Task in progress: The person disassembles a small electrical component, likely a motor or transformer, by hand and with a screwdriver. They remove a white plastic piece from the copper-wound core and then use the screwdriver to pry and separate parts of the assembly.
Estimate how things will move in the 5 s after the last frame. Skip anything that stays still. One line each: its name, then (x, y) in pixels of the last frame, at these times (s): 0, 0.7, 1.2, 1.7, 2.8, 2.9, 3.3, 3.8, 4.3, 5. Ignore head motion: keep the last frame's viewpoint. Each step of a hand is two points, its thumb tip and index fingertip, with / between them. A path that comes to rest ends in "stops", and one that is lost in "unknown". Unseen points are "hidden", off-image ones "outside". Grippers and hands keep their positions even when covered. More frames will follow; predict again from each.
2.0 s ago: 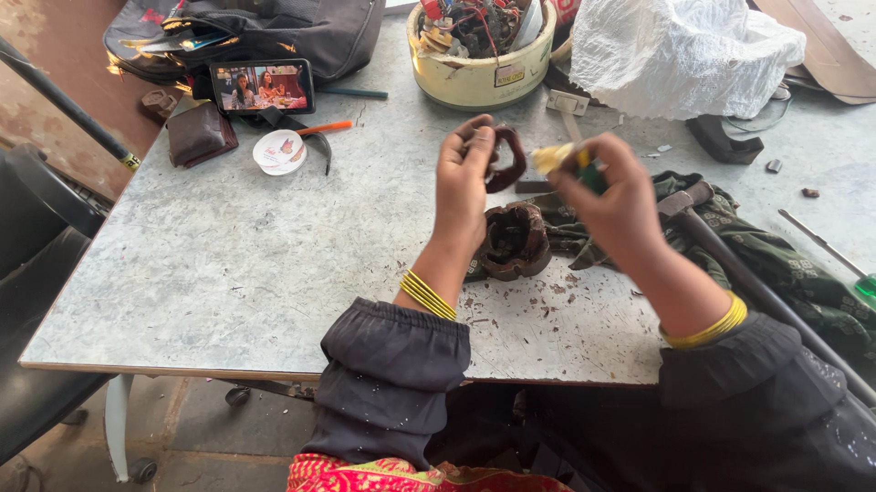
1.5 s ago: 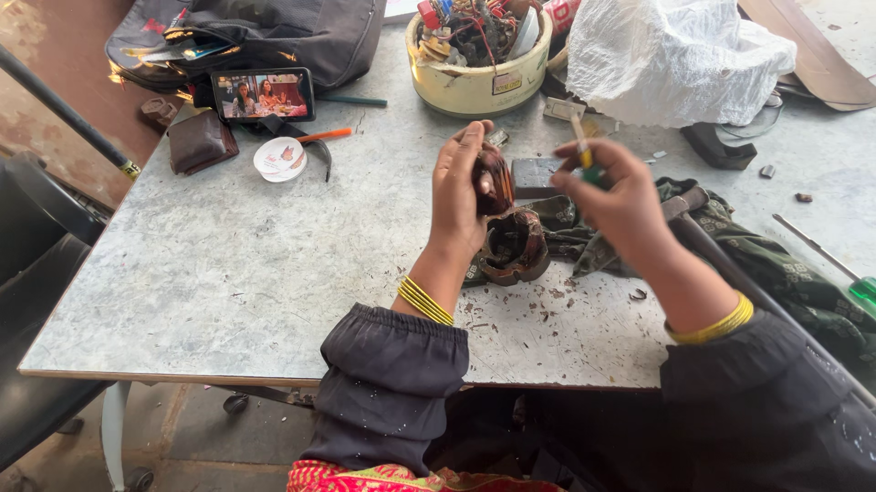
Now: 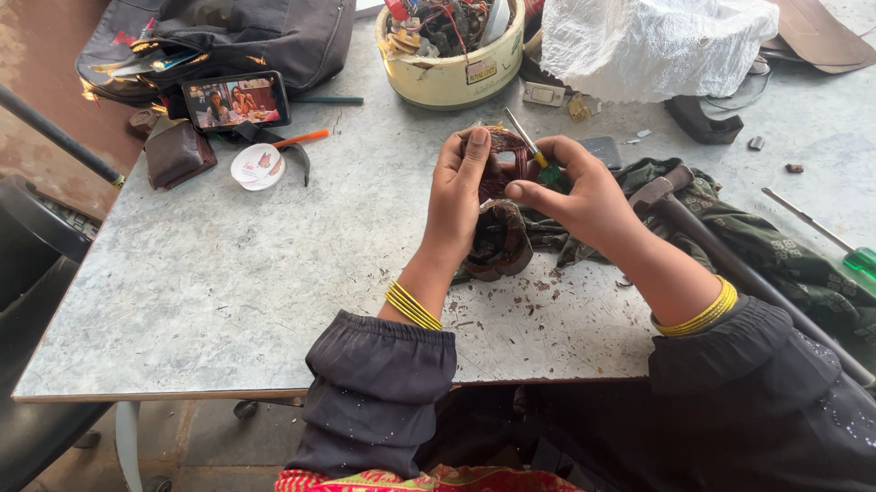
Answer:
copper wire coil: (505, 161) (495, 158) hidden hidden (479, 156) (479, 157) (496, 162) (502, 164) (497, 159) (492, 160)
small green screwdriver with yellow collar: (541, 160) (568, 147) (578, 147) (596, 150) (549, 132) (552, 131) (559, 130) (541, 146) (533, 154) (544, 145)
left hand: (475, 130)/(492, 133) (492, 136)/(491, 132) (573, 239)/(585, 212) (563, 223)/(572, 204) (449, 132)/(466, 139) (448, 132)/(466, 138) (467, 136)/(483, 138) (477, 140)/(490, 140) (466, 135)/(483, 137) (458, 132)/(480, 148)
right hand: (514, 189)/(525, 157) (538, 192)/(567, 137) (591, 187)/(587, 141) (595, 185)/(607, 128) (555, 156)/(552, 111) (551, 159)/(552, 111) (545, 166)/(552, 144) (517, 201)/(534, 154) (526, 189)/(531, 162) (536, 171)/(536, 156)

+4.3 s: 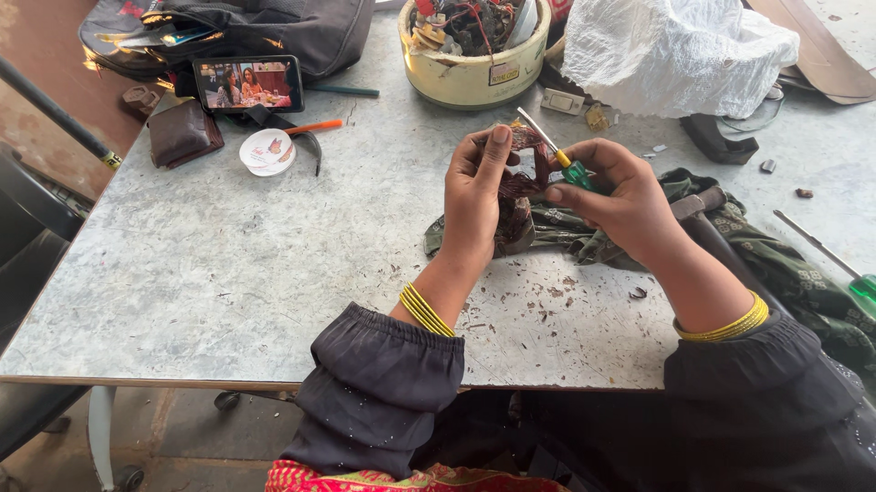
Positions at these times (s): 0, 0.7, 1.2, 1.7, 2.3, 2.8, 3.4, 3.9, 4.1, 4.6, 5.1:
copper wire coil: (526, 161) (521, 161) (523, 160) (512, 178) (491, 183) (479, 201) (497, 200) (504, 195) (495, 193) (475, 195) (497, 201)
small green screwdriver with yellow collar: (563, 159) (576, 150) (575, 152) (557, 168) (571, 167) (561, 220) (557, 223) (565, 220) (566, 224) (557, 218) (560, 231)
left hand: (499, 134)/(512, 138) (490, 130)/(508, 148) (491, 129)/(511, 151) (474, 123)/(495, 156) (454, 125)/(468, 156) (405, 120)/(457, 176) (448, 121)/(483, 179) (464, 113)/(488, 166) (447, 106)/(473, 162) (422, 115)/(455, 163) (439, 122)/(480, 172)
right hand: (553, 193)/(559, 166) (567, 176)/(566, 160) (560, 184)/(566, 162) (552, 195)/(560, 170) (561, 181)/(559, 177) (524, 234)/(520, 237) (525, 228)/(521, 252) (530, 223)/(523, 246) (533, 222)/(521, 243) (523, 235)/(531, 205) (515, 253)/(531, 209)

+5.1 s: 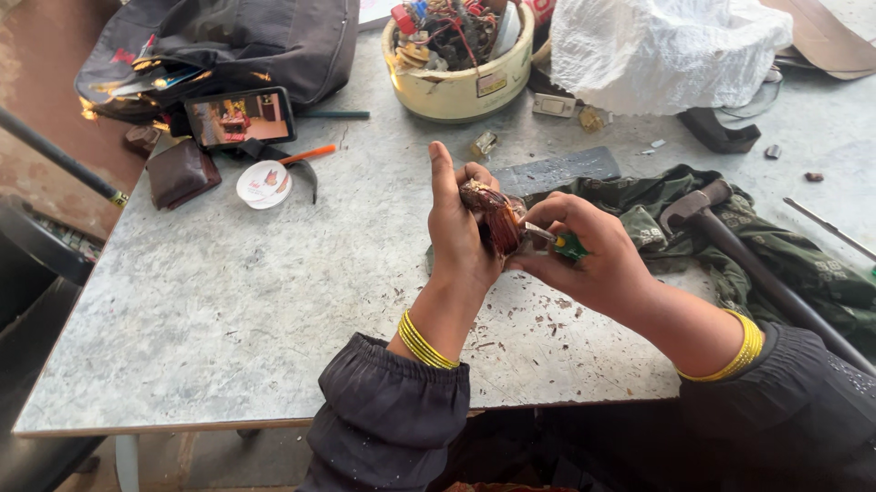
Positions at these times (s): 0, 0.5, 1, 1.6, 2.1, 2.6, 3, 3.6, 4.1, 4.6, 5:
copper wire coil: (493, 216) (501, 204) (525, 172) (523, 168) (542, 171) (550, 179) (553, 174) (513, 177) (512, 180) (522, 182) (541, 165)
small green screwdriver with yellow collar: (558, 242) (583, 217) (612, 170) (621, 172) (626, 161) (619, 160) (615, 162) (629, 159) (600, 172) (576, 200) (618, 167)
left hand: (427, 142)/(473, 188) (429, 141)/(474, 180) (529, 167)/(513, 144) (549, 179)/(532, 153) (559, 193)/(533, 147) (581, 208)/(539, 141) (566, 203)/(549, 137) (477, 161)/(528, 128) (473, 154)/(520, 124) (492, 148)/(513, 120) (538, 175)/(533, 146)
right hand: (515, 267)/(527, 222) (539, 229)/(549, 218) (580, 173)/(575, 174) (564, 188)/(577, 155) (582, 172)/(583, 170) (589, 165)/(584, 165) (586, 167)/(581, 169) (590, 165)/(588, 161) (563, 183)/(575, 177) (544, 215)/(547, 178) (576, 176)/(572, 164)

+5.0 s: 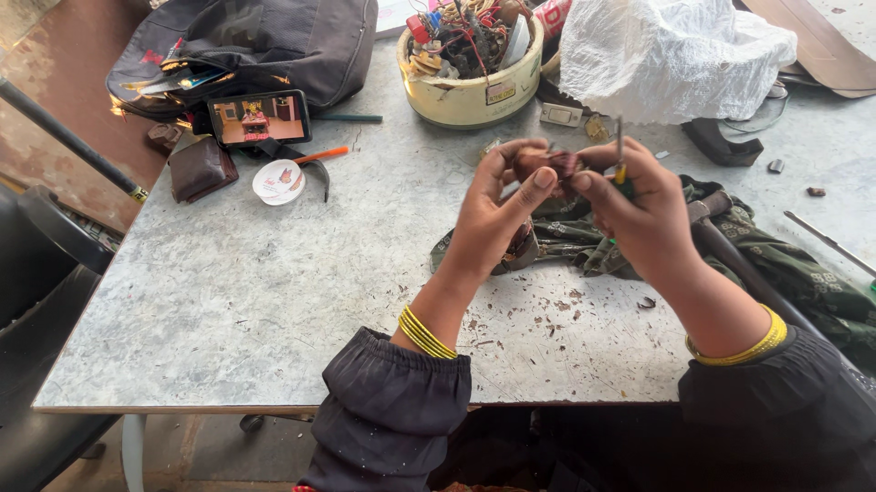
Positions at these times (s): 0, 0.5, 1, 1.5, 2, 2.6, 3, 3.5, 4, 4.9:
copper wire coil: (546, 168) (509, 208) (499, 222) (515, 209) (544, 187) (533, 185) (535, 194) (544, 214) (548, 203) (511, 182)
small green screwdriver with yellow collar: (620, 172) (590, 197) (565, 229) (568, 207) (605, 173) (597, 173) (595, 185) (578, 210) stops
left hand: (542, 177)/(539, 150) (495, 154)/(497, 186) (460, 145)/(492, 195) (497, 166)/(509, 186) (578, 205)/(549, 150) (546, 197)/(540, 133) (532, 209)/(550, 146) (542, 216)/(563, 178) (533, 201)/(556, 162) (525, 188)/(516, 143)
right hand: (579, 179)/(576, 168) (550, 215)/(541, 185) (525, 247)/(523, 225) (529, 236)/(533, 189) (575, 183)/(566, 155) (560, 187)/(555, 152) (559, 199)/(567, 181) (561, 227)/(584, 215) (562, 217)/(595, 213) (550, 234)/(543, 190)

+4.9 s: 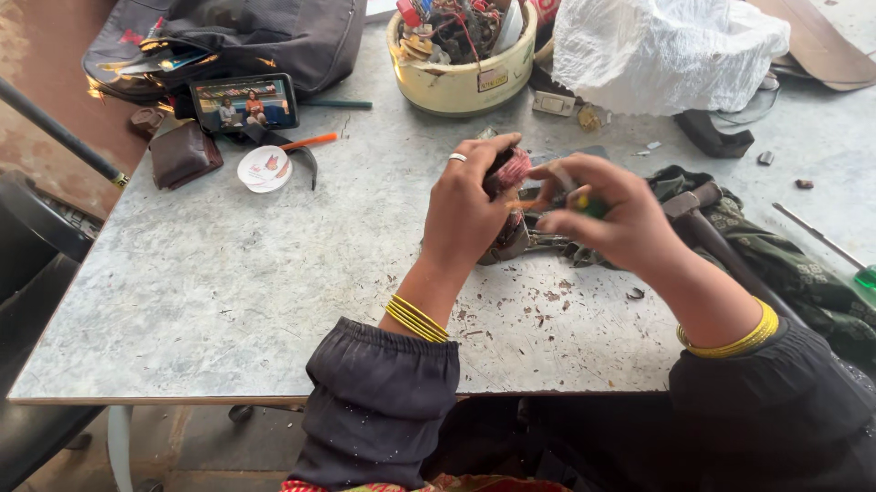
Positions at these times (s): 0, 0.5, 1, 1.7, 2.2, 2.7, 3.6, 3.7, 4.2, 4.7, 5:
copper wire coil: (508, 172) (529, 182) (527, 185) (454, 152) (514, 173) (497, 151) (499, 166) (499, 167) (488, 174) (482, 167) (489, 171)
small green screwdriver with yellow collar: (582, 201) (616, 154) (621, 149) (555, 201) (571, 169) (614, 130) (595, 141) (599, 141) (652, 153) stops
claw hammer: (739, 265) (739, 265) (739, 265) (739, 265) (739, 265) (739, 265) (739, 265) (739, 265) (739, 265) (754, 228) (801, 169)
dark green patterned cloth: (691, 232) (691, 232) (691, 232) (691, 232) (655, 230) (629, 236) (611, 242) stops
grey rectangular block: (568, 163) (568, 163) (568, 163) (568, 163) (568, 163) (552, 174) (544, 186) stops
short copper wire strip: (527, 205) (561, 175) (566, 165) (442, 87) (519, 108) (516, 98) (537, 162) (533, 178) stops
left hand: (521, 178)/(514, 132) (555, 197)/(547, 150) (554, 185)/(545, 161) (440, 129)/(446, 104) (511, 147)/(515, 128) (505, 133)/(493, 120) (507, 175)/(521, 156) (505, 173)/(518, 139) (499, 188)/(512, 149) (495, 185)/(496, 150) (498, 192)/(502, 144)
right hand: (547, 225)/(540, 180) (577, 163)/(576, 167) (589, 151)/(577, 159) (539, 217)/(534, 212) (553, 185)/(554, 170) (598, 151)/(598, 140) (608, 168)/(596, 139) (612, 167)/(603, 145) (681, 196)/(693, 186) (762, 245)/(769, 215) (793, 192)/(804, 157)

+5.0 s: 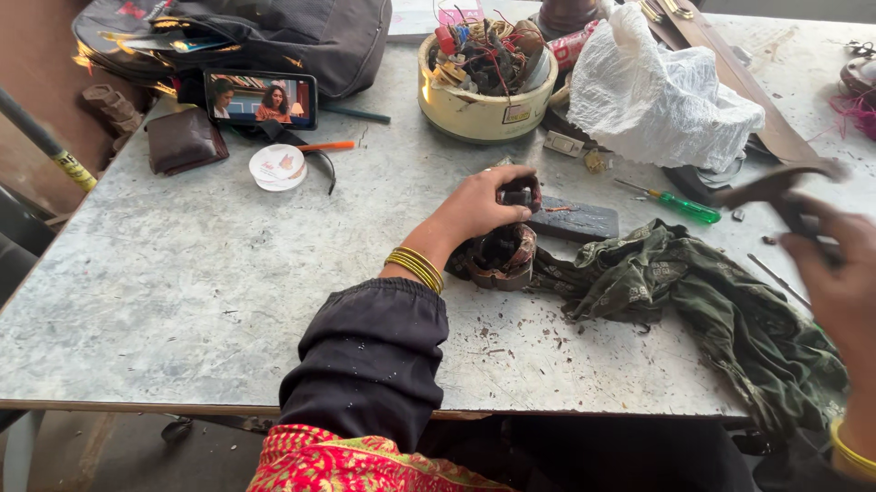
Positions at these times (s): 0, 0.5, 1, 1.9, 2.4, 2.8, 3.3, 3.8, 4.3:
copper wire coil: (519, 194) (524, 196) (524, 196) (543, 188) (534, 194) (544, 194) (544, 187) (539, 199) (541, 189)
claw hammer: (808, 225) (663, 220) (701, 199) (738, 236) stops
short copper wire strip: (556, 209) (556, 209) (556, 209) (556, 209) (574, 213) (571, 217) (572, 215) (584, 212) (587, 204)
left hand: (527, 215)/(532, 170) (529, 219)/(535, 175) (531, 217)/(535, 173) (559, 200)/(542, 190) (564, 200)/(528, 194) (554, 202)/(532, 191) (555, 192)/(530, 183) (549, 219)/(538, 197) (538, 205)/(532, 185)
right hand: (783, 245)/(792, 216) (617, 199)/(609, 184) (640, 187)/(632, 163) (590, 226)/(597, 179) (584, 221)/(578, 222) (581, 224)/(580, 221) (578, 226)/(584, 218) (593, 220)/(595, 213) (598, 213)/(597, 208)

